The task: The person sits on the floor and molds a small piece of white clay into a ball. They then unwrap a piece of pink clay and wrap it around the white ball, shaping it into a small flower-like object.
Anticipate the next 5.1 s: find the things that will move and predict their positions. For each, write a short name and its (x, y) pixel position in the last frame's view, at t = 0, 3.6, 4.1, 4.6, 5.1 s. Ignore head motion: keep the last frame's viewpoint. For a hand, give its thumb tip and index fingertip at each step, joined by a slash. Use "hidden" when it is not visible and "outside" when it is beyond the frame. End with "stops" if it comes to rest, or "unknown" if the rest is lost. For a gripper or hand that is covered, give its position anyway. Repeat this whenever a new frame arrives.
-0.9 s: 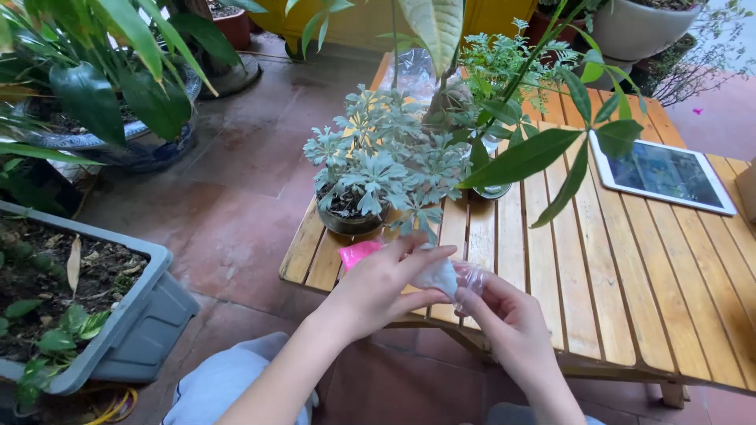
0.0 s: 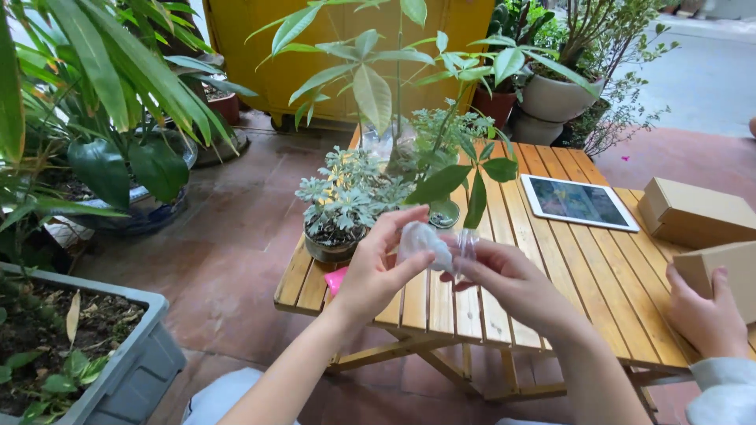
small plastic bag of white clay: (432, 248) (427, 260) (417, 259) (421, 259) (412, 254)
left hand: (435, 256)/(426, 205) (315, 176)/(316, 187) unknown
right hand: (450, 261)/(430, 252) (444, 261)/(427, 274) (436, 263)/(418, 256) (441, 260)/(421, 255) (430, 258)/(416, 252)

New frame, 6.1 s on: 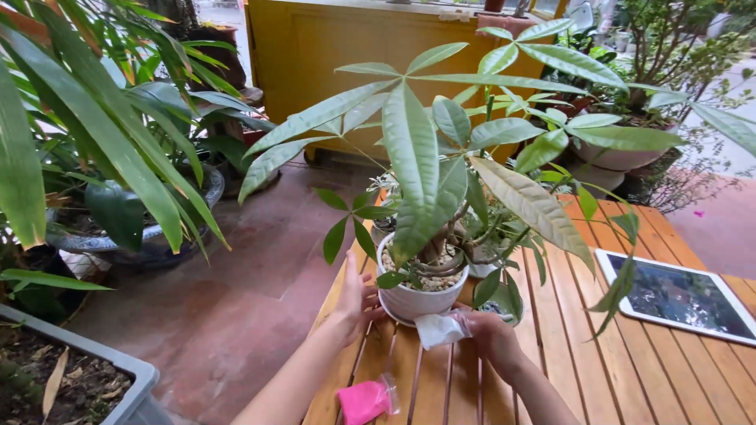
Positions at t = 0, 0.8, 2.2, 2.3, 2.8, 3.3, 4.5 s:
small plastic bag of white clay: (443, 329) outside outside outside outside outside outside
right hand: (470, 329)/(444, 324) outside outside outside outside outside outside

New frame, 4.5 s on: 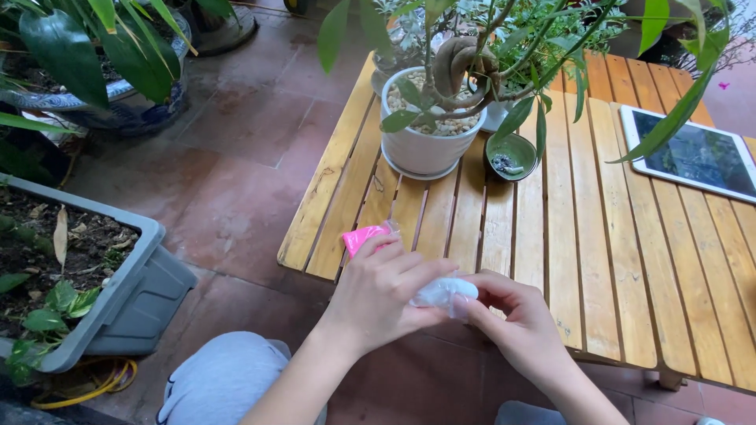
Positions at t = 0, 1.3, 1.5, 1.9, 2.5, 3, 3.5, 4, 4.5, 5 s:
small plastic bag of white clay: (442, 294) (450, 293) (455, 295) (445, 303) (449, 302) (448, 313) (440, 305) (445, 300) (400, 255) (378, 190)
piece of white clay: (461, 289) (608, 269) (653, 224) (530, 234) (512, 253) (489, 271) (485, 268) (473, 262) (516, 252) (503, 242)
left hand: (460, 304)/(451, 270) (480, 314)/(452, 280) (479, 314)/(450, 279) (477, 310)/(443, 288) (472, 318)/(441, 285) (452, 316)/(446, 286) (451, 315)/(440, 284) (449, 311)/(439, 275) (424, 258)/(406, 251) (394, 200)/(376, 184)
right hand: (456, 300)/(446, 293) (635, 301)/(609, 267) (718, 347)/(682, 223) (488, 315)/(536, 227) (478, 300)/(515, 245) (465, 314)/(487, 265) (493, 330)/(486, 260) (471, 338)/(476, 257) (552, 289)/(520, 256) (532, 244)/(507, 242)

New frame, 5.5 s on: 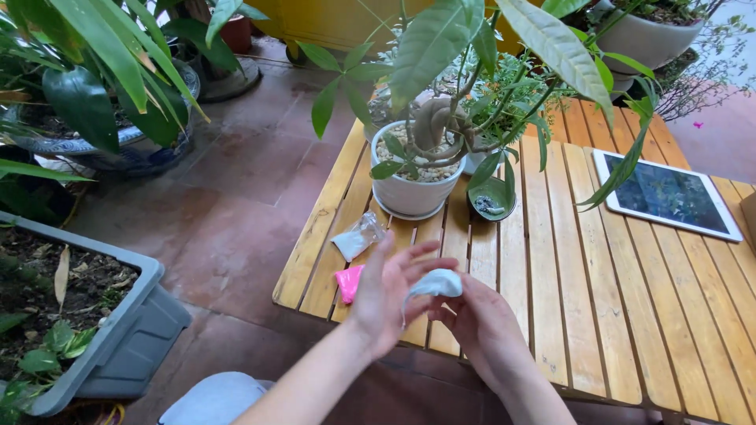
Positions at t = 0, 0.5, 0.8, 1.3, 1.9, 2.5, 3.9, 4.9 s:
piece of white clay: (438, 283) (384, 279) (386, 289) hidden hidden hidden (463, 291) (455, 311)
left hand: (393, 233)/(435, 243) (378, 239)/(387, 234) (375, 230)/(413, 237) (412, 259)/(458, 255) (419, 251)/(476, 252) (399, 256)/(450, 254) (428, 291)/(434, 254) (460, 337)/(455, 290)
right hand: (461, 279)/(439, 290) (396, 322)/(399, 278) (381, 339)/(389, 280) (418, 320)/(432, 256) (433, 269)/(438, 224) (362, 299)/(364, 245) (477, 262)/(436, 302) (501, 332)/(501, 314)

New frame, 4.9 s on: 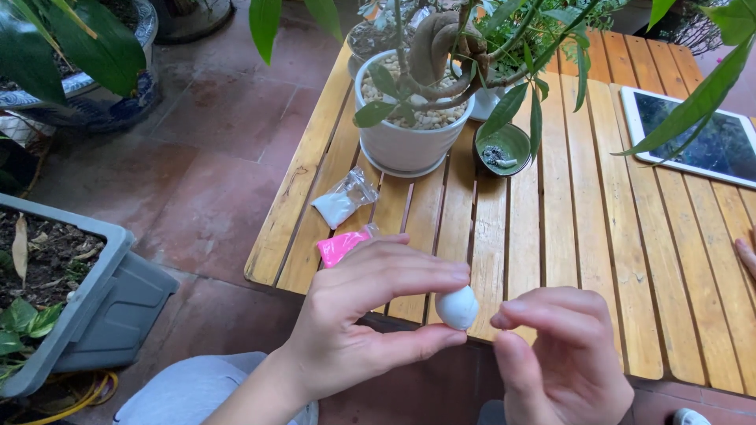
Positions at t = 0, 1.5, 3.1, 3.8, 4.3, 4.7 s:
piece of white clay: (456, 306) (464, 317) (454, 274) (451, 263) (452, 271) (452, 271)
left hand: (462, 339)/(456, 280) (460, 345)/(472, 295) (451, 284)/(450, 268) (440, 279)/(451, 246) (441, 273)/(455, 253) (377, 221)/(369, 222)
right hand: (516, 328)/(515, 303) (487, 314)/(494, 311) unknown

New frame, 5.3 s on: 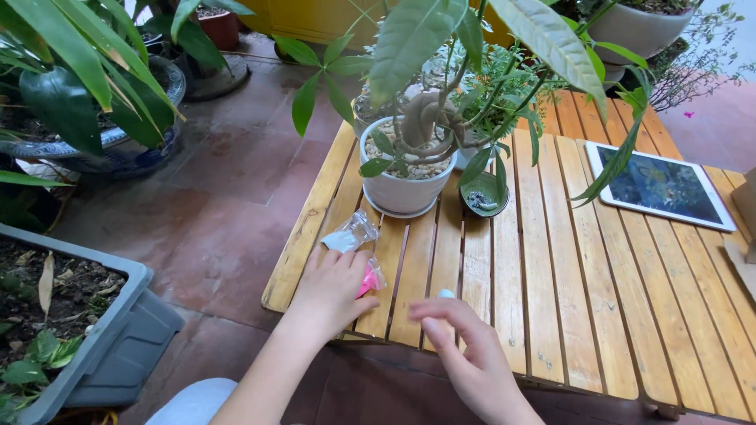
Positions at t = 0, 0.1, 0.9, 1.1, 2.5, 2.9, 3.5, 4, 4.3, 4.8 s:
small plastic bag of pink clay: (367, 280) (368, 281) (423, 301) (423, 307) (417, 322) (428, 322) (446, 319) (428, 315) (429, 311) (436, 324)
left hand: (377, 301)/(366, 261) (378, 285)/(368, 247) (438, 329)/(436, 266) (436, 331)/(435, 283) (429, 343)/(434, 302) (440, 337)/(437, 299) (463, 330)/(446, 298) (441, 325)/(428, 291) (446, 323)/(431, 291) (462, 337)/(445, 304)
right hand: (429, 320)/(409, 320) (428, 314)/(420, 288) (451, 309)/(443, 300) (445, 315)/(432, 293) (426, 327)/(425, 331) (431, 325)/(428, 323) (465, 299)/(464, 294) (439, 326)/(438, 308) (437, 306)/(438, 310) (526, 265)/(522, 256)

